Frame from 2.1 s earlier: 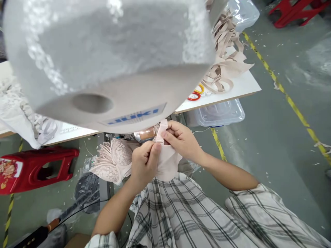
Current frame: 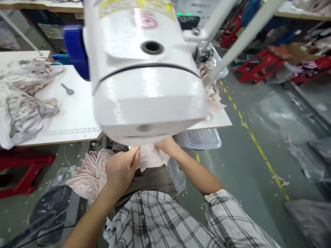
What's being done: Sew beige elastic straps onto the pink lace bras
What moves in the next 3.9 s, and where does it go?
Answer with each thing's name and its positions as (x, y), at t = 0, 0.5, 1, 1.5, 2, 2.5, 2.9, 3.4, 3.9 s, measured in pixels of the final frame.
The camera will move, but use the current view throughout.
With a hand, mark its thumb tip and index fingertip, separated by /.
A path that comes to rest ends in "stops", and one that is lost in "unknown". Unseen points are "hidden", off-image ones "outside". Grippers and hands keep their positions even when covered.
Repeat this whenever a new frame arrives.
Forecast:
pink lace bra: (151, 156) (145, 158) (144, 160) (143, 163) (152, 172) (153, 169) (151, 172) (151, 173) (155, 173)
beige elastic strap: hidden hidden hidden hidden (168, 171) (168, 186) (157, 162) hidden hidden
left hand: (136, 152)/(137, 148) (130, 154)/(132, 150) (125, 154)/(128, 150) (125, 154)/(129, 150) (152, 179)/(148, 176) (150, 180)/(146, 180) (150, 183)/(150, 187) (144, 184)/(145, 184) (142, 173)/(143, 173)

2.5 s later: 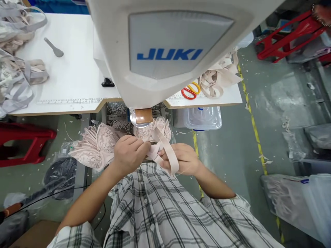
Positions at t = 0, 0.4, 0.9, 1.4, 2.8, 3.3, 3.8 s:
pink lace bra: (155, 138) (152, 142) (151, 146) (156, 144) (168, 148) (157, 146) (160, 154)
beige elastic strap: (170, 153) (158, 134) hidden hidden hidden hidden hidden
beige elastic strap: hidden hidden hidden hidden (167, 49) (180, 107) (164, 122)
left hand: (151, 147)/(148, 148) (151, 151)/(150, 156) (145, 151)/(146, 152) (143, 142)/(144, 143) (159, 135)/(154, 146) (147, 137)/(143, 140) (152, 144)/(146, 150)
right hand: (160, 162)/(160, 165) (165, 139)/(160, 138) (167, 133)/(164, 129) (194, 138)/(196, 138) (170, 49)/(171, 50) (181, 112)/(173, 113) (158, 142)/(150, 142)

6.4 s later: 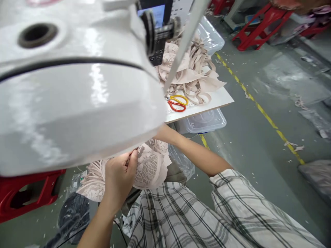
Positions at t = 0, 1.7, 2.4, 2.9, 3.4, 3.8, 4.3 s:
pink lace bra: (151, 164) (151, 157) (155, 155) (155, 155) (154, 154) (150, 156) (149, 155)
left hand: (136, 152)/(139, 147) (129, 157)/(129, 148) (147, 159)/(142, 143) (147, 157)/(143, 142) (142, 159)/(136, 146) (129, 159)/(122, 149) (124, 157)/(121, 148)

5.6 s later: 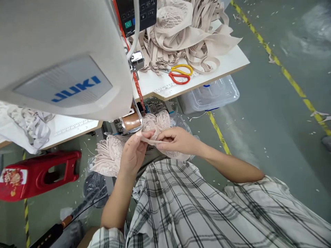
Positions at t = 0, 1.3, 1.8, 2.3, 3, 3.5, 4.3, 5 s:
pink lace bra: (160, 134) (149, 151) (152, 139) (153, 131) (148, 132) (145, 133) (149, 132) (149, 132)
beige elastic strap: (149, 141) (59, 158) (136, 142) (138, 142) (141, 141) (132, 140) (137, 141) (136, 140)
left hand: (138, 136)/(147, 136) outside/(0, 158) (134, 144)/(136, 150) (153, 148)/(153, 148) (151, 142)/(152, 150) (143, 141)/(147, 144) (149, 144)/(149, 141) (147, 141)/(148, 141)
right hand: (157, 145)/(155, 144) (177, 142)/(174, 144) (142, 143)/(141, 141) (156, 119)/(158, 122) (153, 144)/(151, 134) (159, 134)/(158, 134) (152, 143)/(153, 144) (154, 140)/(152, 140)

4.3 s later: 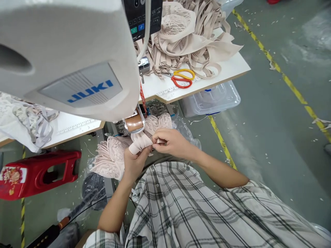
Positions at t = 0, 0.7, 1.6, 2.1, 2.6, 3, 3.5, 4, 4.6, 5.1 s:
pink lace bra: (151, 134) (151, 134) (154, 132) (151, 132) (138, 151) (140, 134) (138, 130) (137, 132) (139, 131) (142, 130)
beige elastic strap: (139, 142) (138, 141) (143, 139) (140, 138) (129, 140) (119, 129) (121, 127) (122, 128) (119, 131) (120, 132)
left hand: (151, 146)/(151, 143) (150, 142)/(150, 142) (155, 143)/(155, 143) (154, 139)/(153, 143) (102, 172)/(102, 137) (136, 145)/(136, 130) (138, 139)/(136, 123) (137, 141)/(135, 125) (138, 141)/(134, 124) (139, 135)/(131, 121)
right hand: (154, 145)/(155, 146) (157, 142)/(154, 142) (158, 141)/(155, 140) (156, 140)/(156, 142) (145, 141)/(142, 141) (139, 123)/(141, 125) (141, 118)/(138, 120) (145, 122)/(137, 124) (132, 106)/(130, 98) unknown

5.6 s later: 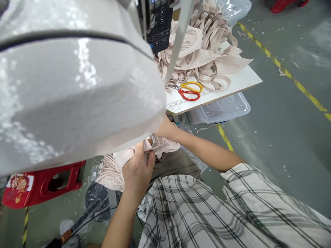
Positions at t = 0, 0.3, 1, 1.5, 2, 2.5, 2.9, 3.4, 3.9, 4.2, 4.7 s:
pink lace bra: (153, 146) (154, 145) (155, 147) (174, 155) (173, 142) (163, 149) (164, 145) (165, 145) (172, 139) (173, 147) (164, 153)
beige elastic strap: (132, 148) (133, 146) (133, 147) (168, 150) hidden hidden hidden hidden hidden hidden hidden
red and yellow scissors: (188, 90) (188, 90) (188, 90) (188, 90) (188, 90) (188, 90) (188, 90) (188, 90) (188, 90) (188, 90) (192, 107)
left hand: (150, 152)/(141, 137) (152, 153)/(142, 136) (152, 155)/(129, 139) (175, 184)/(168, 162) (160, 155)/(160, 162) (155, 157)/(157, 164) (154, 155)/(158, 160) (156, 154)/(159, 159) (162, 150)/(158, 157) (158, 152)/(156, 158) (148, 157)/(150, 157)
right hand: (140, 120)/(134, 113) (140, 117)/(137, 112) (154, 131)/(152, 127) (174, 149)/(168, 150) (160, 155)/(160, 152) (158, 158)/(156, 151) (158, 155)/(155, 148) (159, 154)/(158, 150) (158, 154)/(156, 152) (181, 101)/(174, 100) (193, 112)/(193, 105)

